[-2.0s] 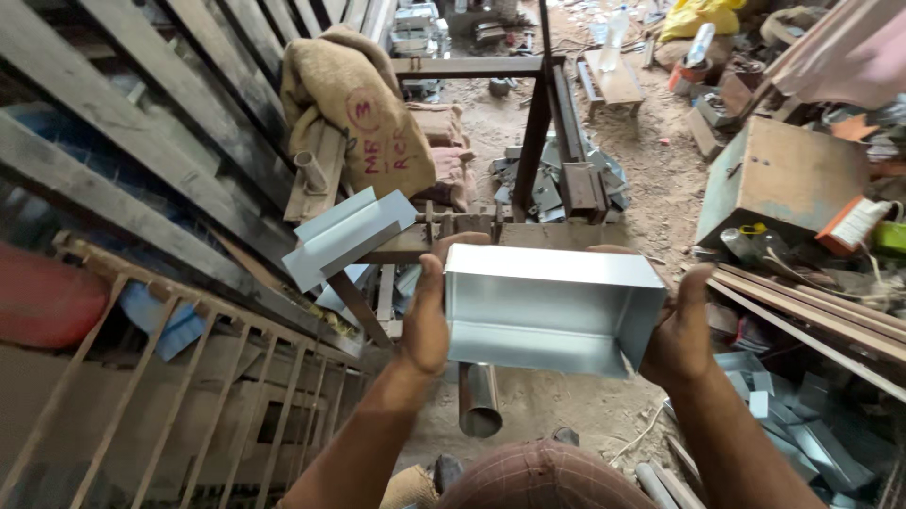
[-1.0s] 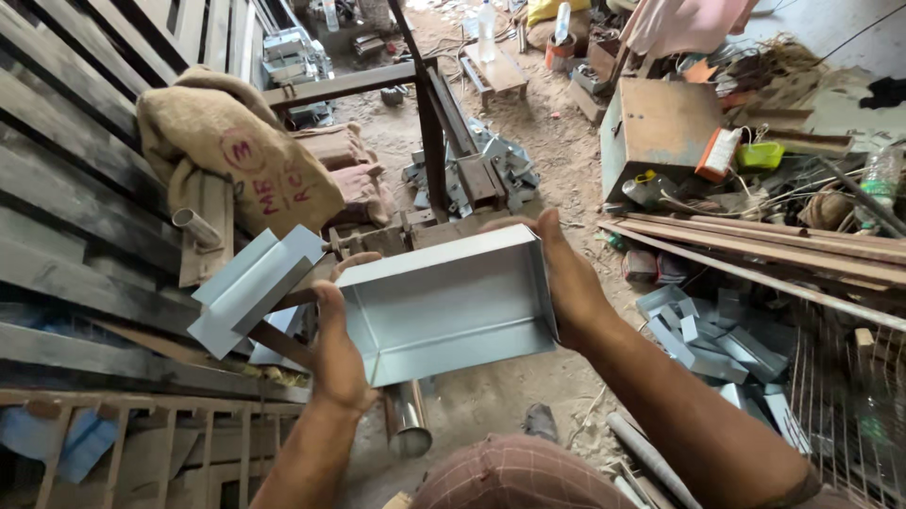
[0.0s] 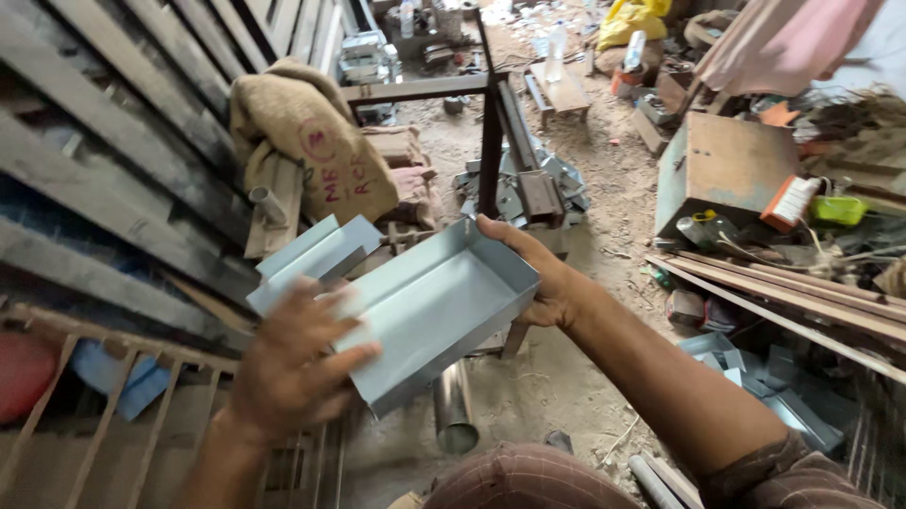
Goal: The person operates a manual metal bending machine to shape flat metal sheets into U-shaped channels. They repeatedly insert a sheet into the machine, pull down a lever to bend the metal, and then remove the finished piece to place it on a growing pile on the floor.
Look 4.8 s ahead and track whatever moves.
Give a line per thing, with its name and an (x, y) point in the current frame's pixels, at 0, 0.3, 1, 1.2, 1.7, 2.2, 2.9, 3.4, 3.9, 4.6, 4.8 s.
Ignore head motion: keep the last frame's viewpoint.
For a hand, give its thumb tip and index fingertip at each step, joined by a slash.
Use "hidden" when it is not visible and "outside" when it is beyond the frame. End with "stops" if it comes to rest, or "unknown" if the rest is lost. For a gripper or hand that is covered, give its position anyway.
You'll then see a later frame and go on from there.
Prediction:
rectangular sheet-metal tray: (432, 311) (323, 331) (459, 346) (456, 311) (459, 297) (461, 284) (460, 307) (453, 305) (454, 308) (455, 300) (456, 300)
steel pipe lever: (452, 396) (452, 396) (447, 135) (447, 135) (455, 132) (453, 127) (476, 253) (426, 313) (459, 211) (457, 116) (456, 121)
left hand: (358, 361)/(363, 341) (289, 405)/(247, 389) (456, 390)/(449, 388) (452, 330)/(461, 336) (456, 322)/(465, 313) (454, 305)/(461, 296) (466, 340)/(468, 338) (471, 334)/(474, 336) (474, 344)/(477, 345) (474, 338)/(479, 324) (474, 332)/(482, 319)
right hand: (488, 217)/(451, 248) (469, 314)/(433, 280) (430, 42)/(438, 49) (434, 48)/(438, 53) (428, 45)/(440, 53) (427, 45)/(436, 50) (436, 248)/(457, 237) (458, 340)/(462, 318) (458, 190)/(469, 184) (434, 38)/(461, 40) (432, 24)/(448, 38)

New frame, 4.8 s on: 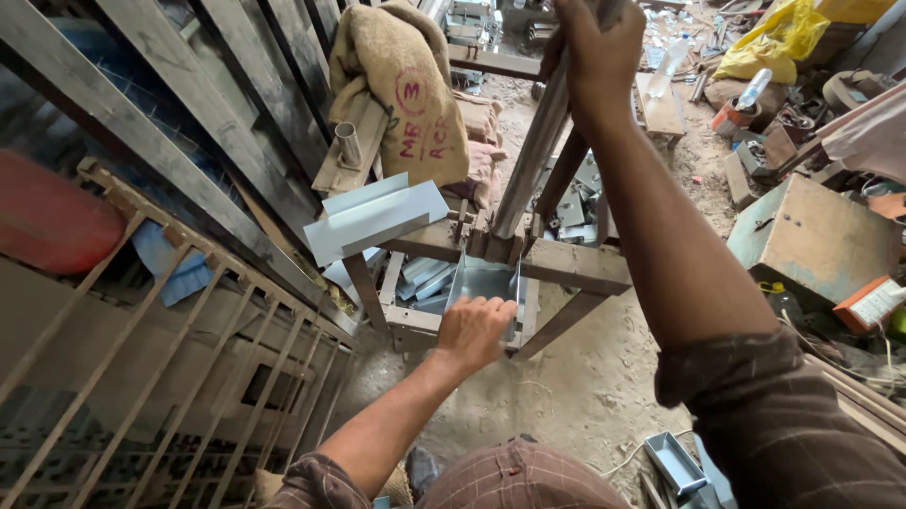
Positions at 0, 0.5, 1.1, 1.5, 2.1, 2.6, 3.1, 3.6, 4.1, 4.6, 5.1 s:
rectangular sheet-metal tray: (486, 290) (493, 290) (445, 367) (363, 281) (591, 297) (573, 310) (579, 312) (618, 329) (577, 348) (682, 508) (806, 442)
steel pipe lever: (553, 110) (547, 106) (548, 146) (502, 364) (505, 382) stops
left hand: (493, 327)/(506, 317) (514, 330)/(509, 309) (433, 392)/(438, 363) (371, 344)/(348, 313) (531, 303)/(513, 315) (490, 262)/(506, 246) (524, 266)/(533, 247) (562, 261)/(581, 261) (488, 285)/(493, 275) unknown
right hand: outside/(574, 17) outside/(553, 26) (551, 77)/(563, 76) (456, 442)/(474, 399) (723, 338)/(634, 302) (629, 344)/(634, 306) (687, 355)/(655, 312) (706, 382)/(670, 343) (635, 377)/(603, 361) outside (648, 437)/(649, 436)

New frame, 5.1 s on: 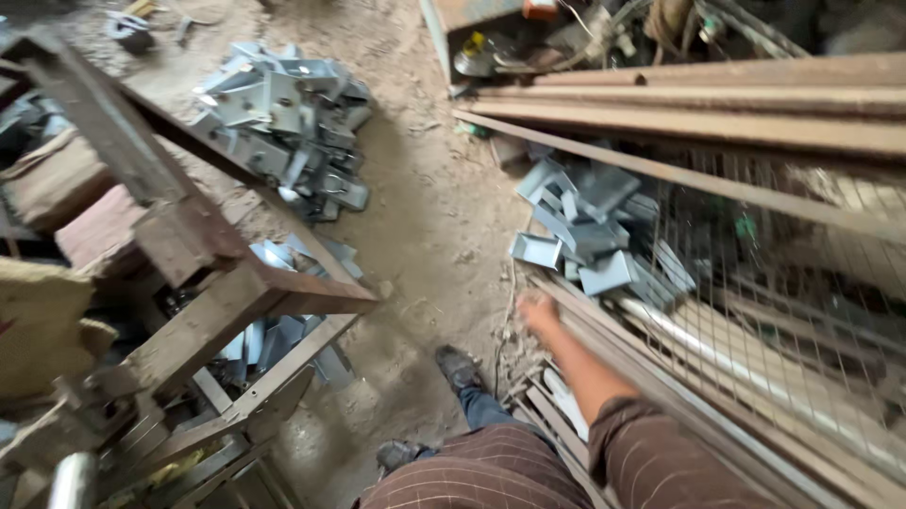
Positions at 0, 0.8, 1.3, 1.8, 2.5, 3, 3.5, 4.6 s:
notched sheet-metal channel: outside outside outside (33, 466) outside outside outside outside
steel pipe lever: (75, 484) (269, 442) outside outside outside outside outside outside
left hand: (141, 470)/(158, 452) (238, 289)/(250, 273) (72, 350)/(15, 334) (33, 439)/(24, 431) outside outside (234, 482)/(230, 462) (210, 442)/(203, 425)
right hand: (512, 299)/(514, 294) outside/(291, 436) outside outside outside outside outside outside

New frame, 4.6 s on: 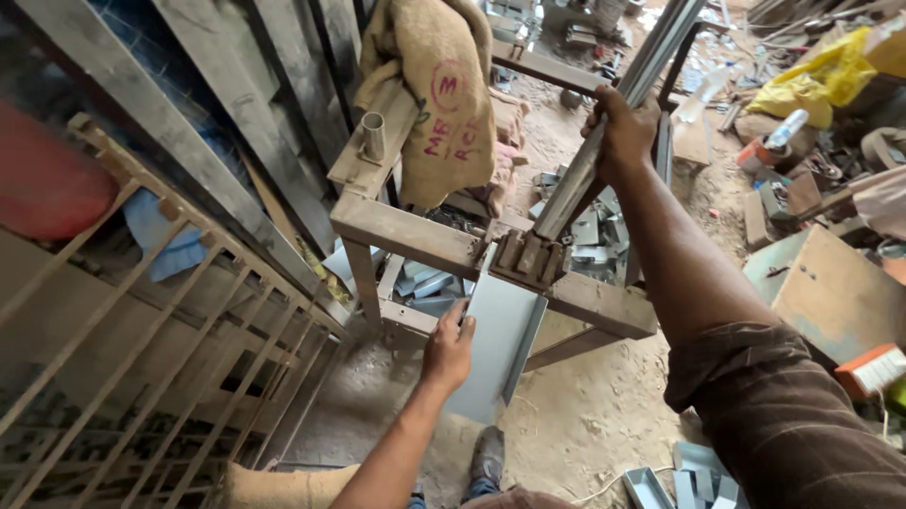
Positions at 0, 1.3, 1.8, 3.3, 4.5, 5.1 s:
steel pipe lever: (613, 120) (607, 138) (611, 136) (628, 147) (634, 140) (634, 140)
left hand: (471, 321)/(465, 304) (470, 307)/(468, 299) (473, 307)/(469, 300) (472, 301)/(468, 295) (491, 316)/(484, 289) (525, 356)/(541, 319)
right hand: (600, 87)/(611, 91) (601, 100)/(620, 94) (600, 98)/(618, 95) (586, 145)/(606, 147) (533, 318)/(545, 289) (555, 324)/(551, 272)

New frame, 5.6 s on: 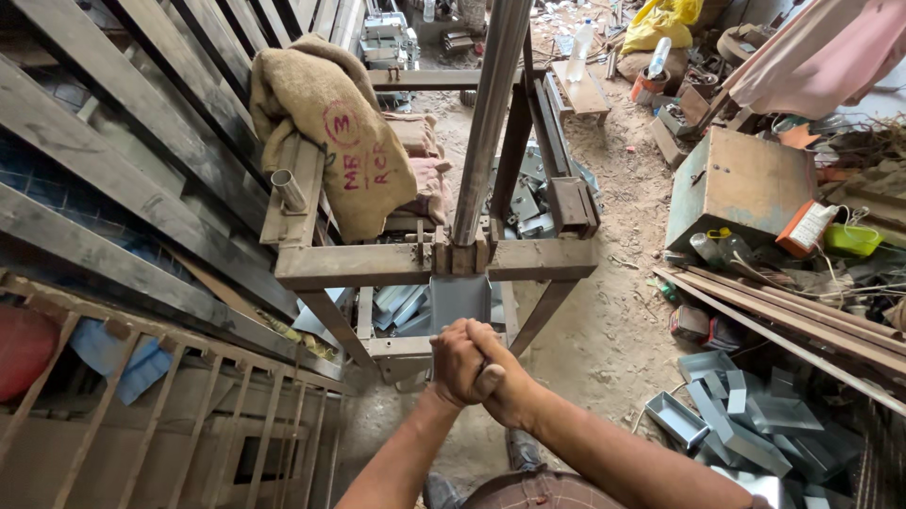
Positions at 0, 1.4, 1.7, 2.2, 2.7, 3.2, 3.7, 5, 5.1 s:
steel pipe lever: (487, 120) (487, 120) (487, 120) (487, 120) (487, 120) hidden hidden (473, 137) (473, 136)
left hand: (505, 369)/(495, 347) (552, 327)/(568, 323) (575, 315)/(588, 321) (588, 311)/(598, 296) (526, 344)/(529, 328) (471, 379)/(469, 368) (404, 422)/(403, 409) (440, 287)/(437, 285) (441, 286)/(438, 284)
right hand: (478, 323)/(447, 335) (538, 323)/(519, 324) (575, 331)/(565, 323) (636, 307)/(631, 295) (587, 293)/(575, 289) (571, 236)/(569, 237) (478, 250)/(463, 241) (469, 29)/(477, 45) (473, 29)/(479, 47)

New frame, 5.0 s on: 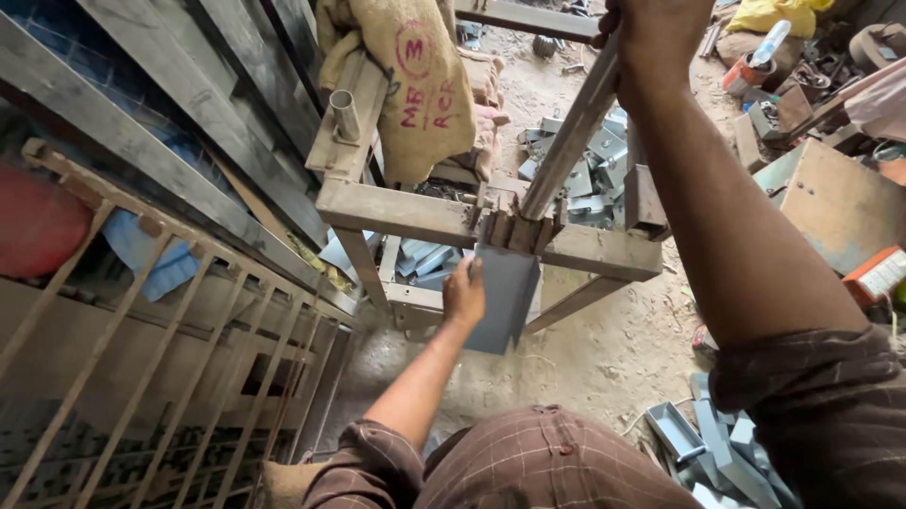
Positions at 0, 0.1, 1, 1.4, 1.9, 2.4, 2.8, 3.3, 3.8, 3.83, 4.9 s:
notched sheet-metal channel: (501, 298) (502, 297) (497, 299) (500, 296) (497, 300) (499, 302) (498, 304) (496, 295) (498, 311) stops
steel pipe lever: (583, 110) (582, 108) (584, 125) (594, 119) (596, 111) (611, 114) (606, 116) (593, 124) (616, 249) (618, 245) (595, 413)
left hand: (479, 259)/(474, 255) (480, 259)/(476, 255) (477, 256)/(473, 251) (474, 273)/(468, 253) (471, 277)/(467, 256) (472, 280)/(469, 257) (475, 280)/(469, 256) (473, 296)/(460, 280) (478, 292)/(473, 291) (478, 293)/(472, 293) (476, 272)/(468, 279)
right hand: outside outside (622, 7)/outside (625, 7)/outside (625, 10)/outside (626, 27)/outside (625, 28)/outside (611, 27)/outside (579, 230)/(614, 209) (583, 226)/(614, 206) (609, 444)/(576, 385)

